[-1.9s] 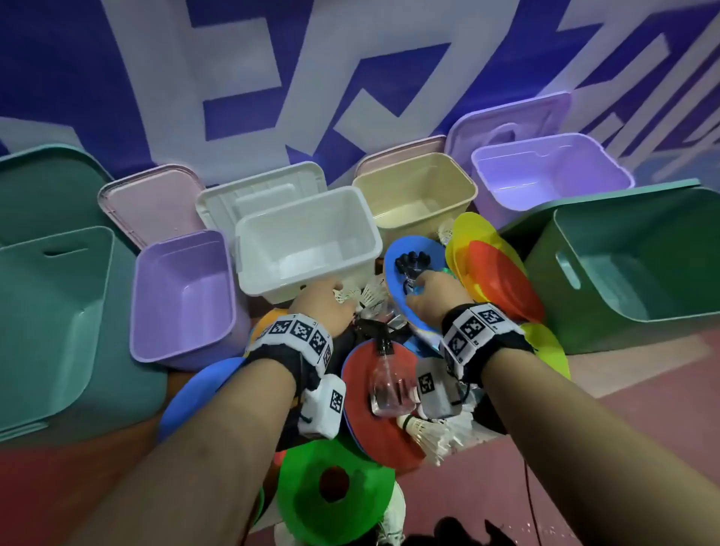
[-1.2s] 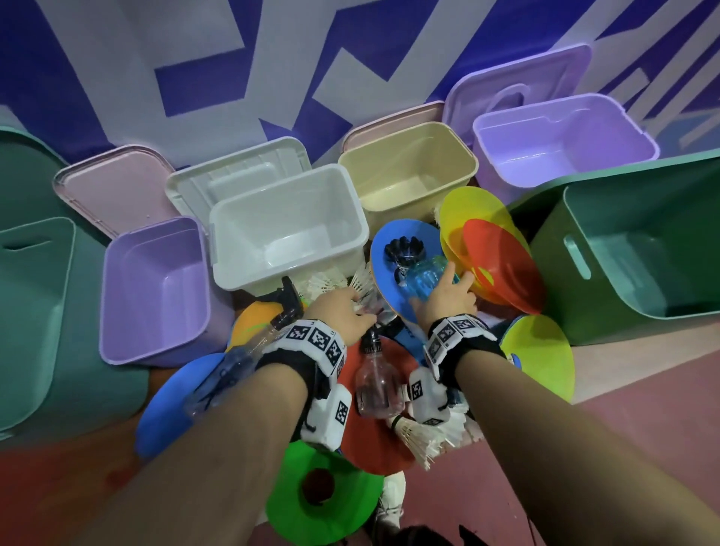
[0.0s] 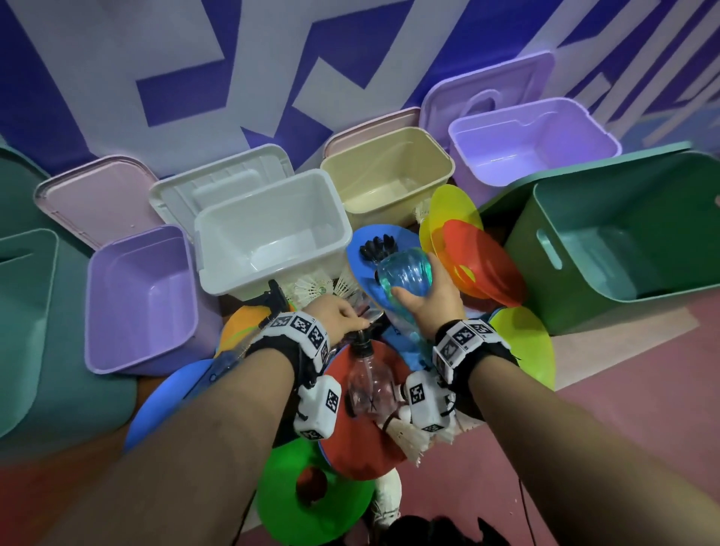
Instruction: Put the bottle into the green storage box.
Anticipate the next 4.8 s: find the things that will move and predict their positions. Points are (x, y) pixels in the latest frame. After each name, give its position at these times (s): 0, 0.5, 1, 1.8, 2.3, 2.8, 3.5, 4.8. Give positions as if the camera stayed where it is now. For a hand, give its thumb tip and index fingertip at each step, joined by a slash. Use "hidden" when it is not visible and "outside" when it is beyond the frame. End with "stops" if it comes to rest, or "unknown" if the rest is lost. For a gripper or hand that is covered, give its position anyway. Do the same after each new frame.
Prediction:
round clear spray bottle: (368, 383) (340, 335) (357, 258) (446, 146) (581, 143) (606, 185) (592, 230) hidden
teal translucent spray bottle: (405, 278) (391, 248) (415, 181) (513, 81) (653, 95) (687, 151) (610, 215) (625, 262)
left hand: (369, 322)/(357, 329) (336, 270)/(316, 286) (344, 192)/(330, 215) (416, 77)/(405, 95) (547, 78)/(543, 89) (583, 142)/(597, 136) (584, 191)/(589, 182) (375, 136)/(369, 141)
right hand: (394, 288)/(423, 252) (383, 257)/(420, 221) (396, 190)/(435, 149) (488, 92)/(542, 56) (616, 110)/(676, 71) (653, 156)/(699, 127) (587, 221)/(619, 208) (415, 139)/(420, 148)

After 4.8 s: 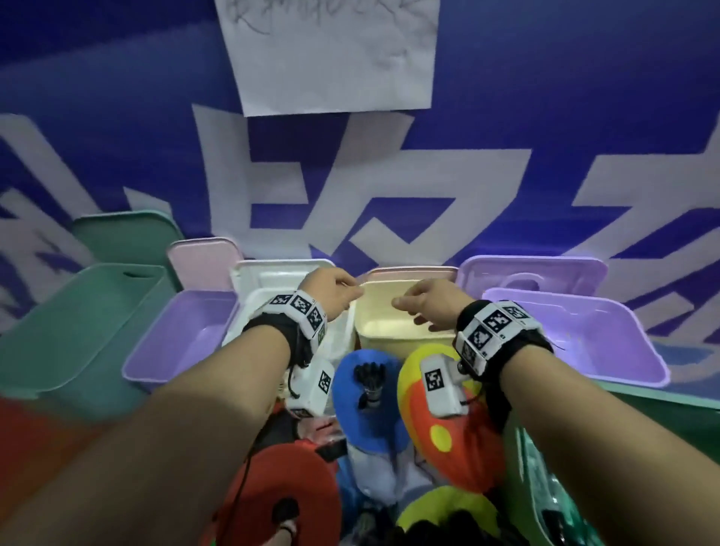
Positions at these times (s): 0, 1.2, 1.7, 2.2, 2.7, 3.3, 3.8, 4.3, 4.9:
tall clear spray bottle: hidden (229, 406) (239, 400) (243, 404) (239, 395) (222, 368) (235, 323) (333, 292) (392, 306)
round clear spray bottle: (321, 429) (321, 429) (315, 429) (317, 434) (306, 421) (294, 397) (318, 355) (417, 325) (490, 353)
left hand: (364, 288)/(359, 290) (245, 387)/(241, 379) (255, 406)/(257, 393) (253, 403)/(255, 392) (248, 397)/(248, 387) (232, 374)/(229, 368) (259, 318)/(245, 322) (364, 268)/(352, 269) (428, 271)/(415, 272)
right hand: (390, 301)/(400, 308) (281, 384)/(287, 378) (299, 409)/(301, 404) (313, 432)/(322, 418) (299, 423)/(305, 404) (277, 406)/(290, 379) (300, 355)/(318, 328) (407, 317)/(424, 303) (487, 316)/(472, 328)

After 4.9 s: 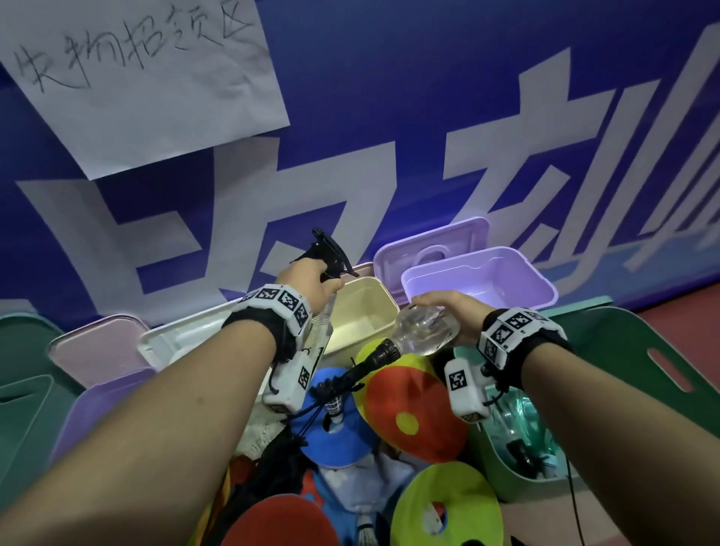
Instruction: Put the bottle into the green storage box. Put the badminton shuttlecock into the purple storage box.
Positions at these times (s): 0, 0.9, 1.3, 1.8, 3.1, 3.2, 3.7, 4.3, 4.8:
tall clear spray bottle: (319, 323) (320, 312) (321, 310) (306, 306) (539, 402) (545, 403) (562, 409) (534, 426) (534, 426)
round clear spray bottle: (421, 331) (435, 300) (437, 288) (416, 270) (616, 370) (615, 374) (631, 410) (595, 427) (595, 427)
left hand: (342, 278)/(331, 282) (326, 252)/(316, 263) (327, 249)/(316, 264) (313, 243)/(302, 260) (545, 334)/(522, 346) (555, 338)/(530, 349) (591, 379)/(563, 378) (567, 352)/(557, 357) (428, 276)/(426, 281)
right hand: (404, 301)/(398, 315) (447, 261)/(425, 276) (457, 260)/(431, 271) (452, 241)/(411, 255) (623, 325)/(610, 355) (620, 332)/(610, 361) (625, 360)/(620, 371) (603, 330)/(609, 343) (451, 277)/(458, 289)

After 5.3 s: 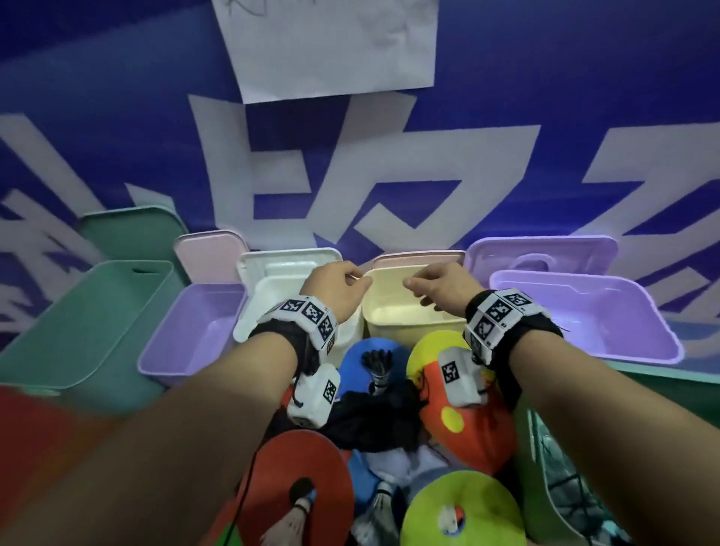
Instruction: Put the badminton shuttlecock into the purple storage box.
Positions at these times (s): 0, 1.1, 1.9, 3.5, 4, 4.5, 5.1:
white feather shuttlecock: (288, 526) (288, 526) (288, 526) (288, 526) (287, 517) (287, 507) (280, 424)
white plastic shuttlecock: (377, 516) (377, 516) (377, 516) (377, 516) (377, 518) (378, 521) (342, 441)
left hand: (367, 275)/(364, 278) (282, 319)/(281, 319) (293, 345)/(292, 343) unknown
right hand: (402, 279)/(409, 289) (327, 348)/(333, 351) (333, 371)/(338, 371) (344, 457)/(346, 463) unknown

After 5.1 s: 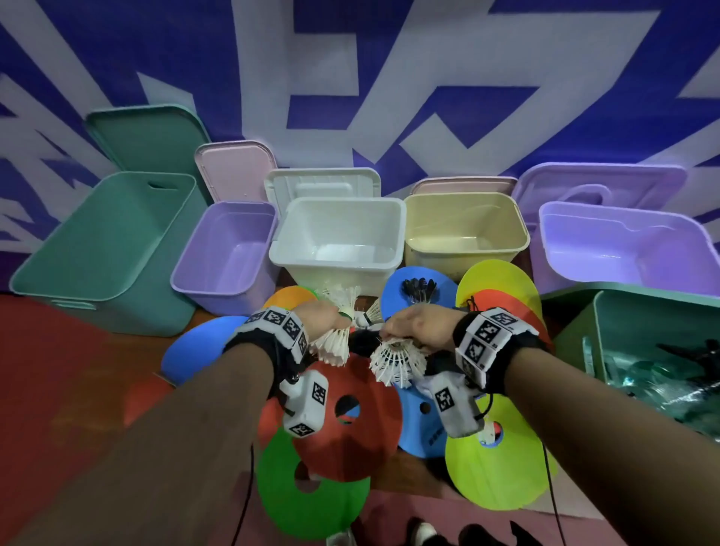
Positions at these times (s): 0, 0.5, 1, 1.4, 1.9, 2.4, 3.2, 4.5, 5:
white feather shuttlecock: (333, 341) (337, 309) (340, 294) (325, 288) (337, 300) (362, 320) (359, 289) (553, 227) (591, 259)
white plastic shuttlecock: (397, 359) (364, 304) (362, 300) (345, 297) (355, 314) (372, 336) (369, 310) (558, 246) (568, 261)
black shuttlecock: (420, 293) (420, 293) (420, 293) (420, 293) (404, 289) (406, 284) (409, 270) (631, 242) (643, 270)
left hand: (337, 315)/(337, 320) (351, 278)/(345, 282) (352, 280)/(350, 279) (338, 276)/(330, 275) (354, 290)/(337, 272) (367, 313)/(357, 287) (358, 281)/(357, 267) (598, 219)/(578, 218) (631, 199)/(603, 208)
right hand: (383, 330)/(388, 341) (349, 263)/(342, 270) (387, 237)/(381, 250) (410, 262)/(410, 283) (415, 267)/(420, 285) (399, 277)/(405, 288) (411, 253)/(410, 271) (668, 227)/(664, 240) (675, 233)/(667, 230)

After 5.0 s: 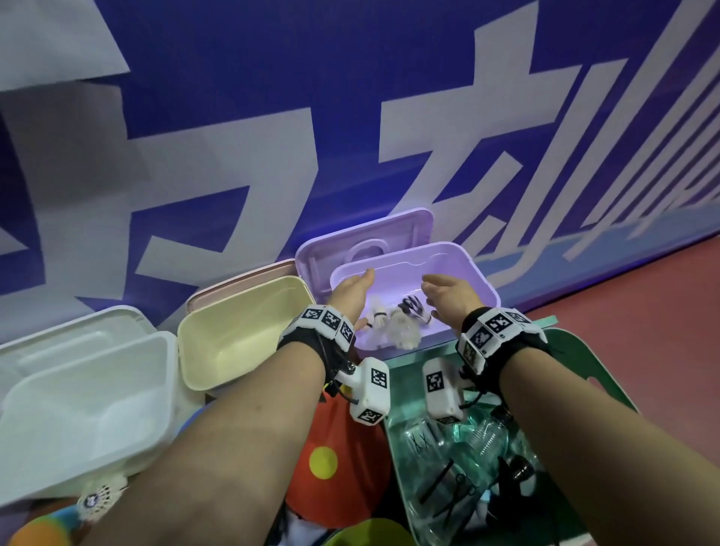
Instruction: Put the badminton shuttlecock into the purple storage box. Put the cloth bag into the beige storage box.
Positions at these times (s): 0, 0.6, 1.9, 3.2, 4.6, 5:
black drawstring cloth bag: (249, 504) (249, 504) (248, 427) (223, 405) (166, 376) (159, 409)
pale lavender cloth bag: outside outside outside (204, 524) (113, 373) (101, 413)
left hand: (374, 269)/(365, 275) (271, 313)/(275, 317) (125, 482)/(111, 525) (105, 437)/(113, 418) (58, 320)/(80, 316) (71, 375)/(89, 384)
right hand: (422, 285)/(420, 280) (303, 312)/(303, 318) (191, 462)/(196, 472) (193, 471)/(193, 471) (64, 337)/(95, 323) (96, 315)/(98, 351)

